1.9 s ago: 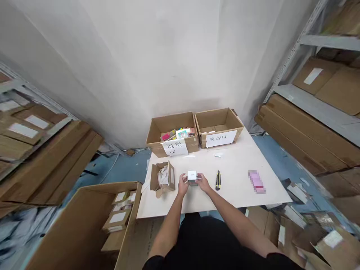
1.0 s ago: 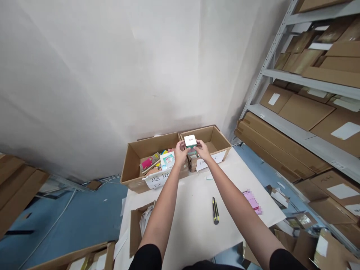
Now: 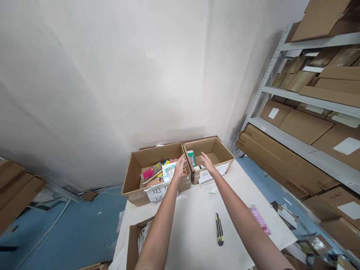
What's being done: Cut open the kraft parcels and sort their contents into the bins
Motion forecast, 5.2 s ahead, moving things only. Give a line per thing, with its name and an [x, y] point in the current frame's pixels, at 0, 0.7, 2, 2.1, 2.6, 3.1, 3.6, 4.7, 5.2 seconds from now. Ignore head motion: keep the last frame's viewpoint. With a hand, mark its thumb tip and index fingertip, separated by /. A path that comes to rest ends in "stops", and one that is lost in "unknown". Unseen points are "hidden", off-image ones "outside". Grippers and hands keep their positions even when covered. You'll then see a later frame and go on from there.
open kraft box with white packing paper: [141, 240] [141, 240] [202, 204] [219, 200] outside outside hidden hidden hidden
left hand: [183, 157]/[185, 154] [164, 224]/[163, 216] [204, 239]/[209, 240] [224, 234]/[229, 234] outside outside [312, 243]/[319, 228] unknown
right hand: [201, 156]/[200, 152] [184, 216]/[180, 205] [222, 236]/[216, 236] [242, 234]/[237, 233] outside outside [335, 240]/[335, 223] outside outside

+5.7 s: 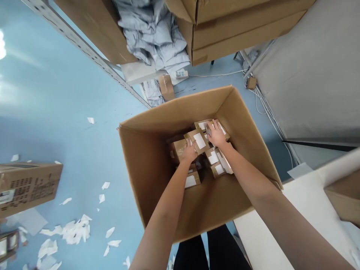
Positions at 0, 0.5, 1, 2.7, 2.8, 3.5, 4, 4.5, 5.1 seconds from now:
taped kraft parcel with white label: [197, 141] [195, 139] [184, 133] outside outside outside outside outside outside
left hand: [197, 153]/[196, 141] [197, 153]/[197, 143] [190, 152]/[184, 139] outside outside outside outside outside outside
right hand: [208, 134]/[207, 122] [204, 151]/[204, 138] [199, 148]/[194, 134] outside outside outside outside outside outside

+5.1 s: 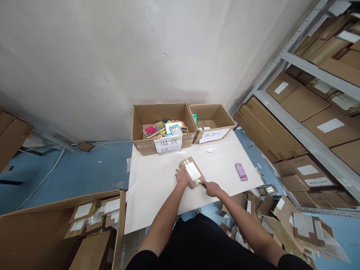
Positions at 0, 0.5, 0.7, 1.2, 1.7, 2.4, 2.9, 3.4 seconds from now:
taped kraft parcel with white label: [192, 172] [193, 170] [195, 167] [198, 169] [198, 169] [201, 169] [204, 171] [200, 173]
black and yellow utility knife: [203, 184] [215, 175] [223, 169] [215, 169] [216, 169] [217, 170] [210, 154] [215, 159]
left hand: [190, 183]/[186, 167] [195, 178]/[188, 163] [199, 175]/[197, 162] [206, 172]/[200, 163] [206, 172]/[199, 164] [200, 168]/[196, 162] [199, 176]/[199, 170] [204, 179]/[197, 169]
right hand: [208, 191]/[202, 185] [218, 180]/[215, 171] [223, 173]/[223, 164] [215, 169]/[213, 167] [215, 168]/[215, 169] [214, 172]/[215, 170] [207, 159]/[210, 156] [213, 161]/[215, 160]

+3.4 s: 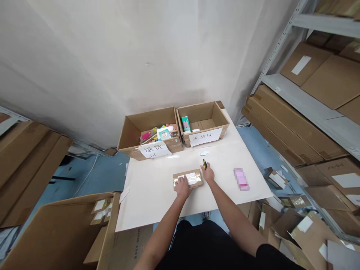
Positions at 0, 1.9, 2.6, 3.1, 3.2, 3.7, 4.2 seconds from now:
taped kraft parcel with white label: [188, 179] [191, 180] [162, 187] [158, 190] [159, 191] [158, 189] [161, 186]
black and yellow utility knife: [205, 165] [200, 176] [171, 187] [159, 183] [157, 179] [162, 194] [179, 200]
left hand: [191, 187]/[186, 175] [191, 189]/[188, 179] [157, 192]/[158, 186] [156, 196]/[152, 182] [156, 195]/[153, 182] [156, 196]/[153, 182] [160, 193]/[152, 184]
right hand: [202, 167]/[206, 165] [197, 169]/[198, 172] [167, 179]/[169, 182] [155, 182]/[158, 183] [153, 181]/[156, 181] [160, 201]/[161, 198] [176, 194]/[177, 198]

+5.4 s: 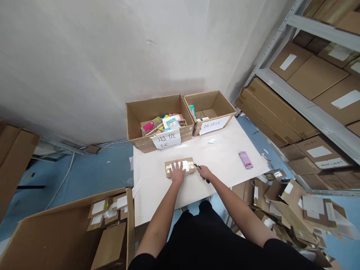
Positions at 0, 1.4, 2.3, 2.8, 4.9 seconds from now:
taped kraft parcel with white label: [179, 167] [181, 172] [180, 170] [183, 170] [187, 175]
black and yellow utility knife: [201, 172] [196, 160] [205, 177] [216, 169] [219, 168]
left hand: [185, 169]/[182, 162] [184, 176]/[178, 168] [186, 176]/[182, 166] [181, 171]/[175, 162] [180, 175]/[181, 178]
right hand: [195, 167]/[199, 172] [190, 162]/[196, 160] [200, 173]/[204, 178] [216, 168]/[218, 164] [192, 174]/[192, 161]

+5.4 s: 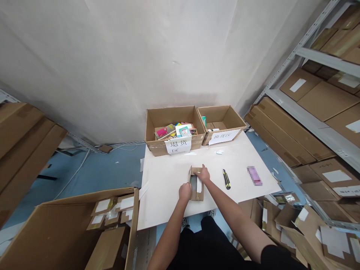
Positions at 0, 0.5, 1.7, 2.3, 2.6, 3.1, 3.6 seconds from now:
taped kraft parcel with white label: [196, 184] [197, 184] [199, 186] [184, 178] [177, 180] [178, 180] [171, 180]
yellow-green packet in clear wrap: [196, 183] [196, 183] [196, 183] [196, 183] [196, 183] [172, 187] [177, 175]
left hand: [189, 184]/[189, 187] [187, 183]/[187, 183] [196, 207]/[194, 200] [185, 198]/[183, 197] [177, 200]/[175, 198] [176, 201]/[176, 199] [166, 201]/[167, 199]
right hand: [195, 174]/[199, 168] [205, 171]/[203, 168] [206, 179]/[204, 167] [184, 183]/[179, 173] [176, 189]/[172, 175] [178, 193]/[174, 180] [182, 171]/[182, 169]

